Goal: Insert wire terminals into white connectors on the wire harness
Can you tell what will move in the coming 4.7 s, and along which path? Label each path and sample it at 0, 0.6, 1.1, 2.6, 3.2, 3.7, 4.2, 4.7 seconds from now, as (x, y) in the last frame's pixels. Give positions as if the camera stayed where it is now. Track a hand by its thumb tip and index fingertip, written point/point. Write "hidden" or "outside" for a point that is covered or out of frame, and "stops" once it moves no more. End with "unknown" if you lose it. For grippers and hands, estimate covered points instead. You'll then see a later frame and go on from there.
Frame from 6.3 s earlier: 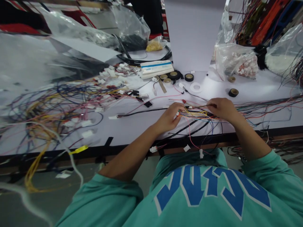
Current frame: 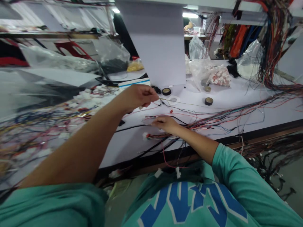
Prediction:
multicolored wire harness with white connectors: (192, 125) (182, 126) (179, 127) (181, 127) (174, 128) (175, 128) (175, 128) (178, 128)
left hand: (158, 98)/(157, 100) (147, 112)/(146, 114) (148, 120)/(153, 115) (148, 130)/(151, 124) (148, 131)/(152, 127) (148, 129)/(151, 126) (151, 128)/(152, 125) (154, 127)/(153, 125)
right hand: (150, 124)/(151, 127) (157, 113)/(160, 114) (157, 117)/(155, 117) (159, 120)/(162, 120) (154, 123)/(157, 120) (156, 123)/(159, 122) (158, 121)/(163, 123) (160, 123)/(163, 124)

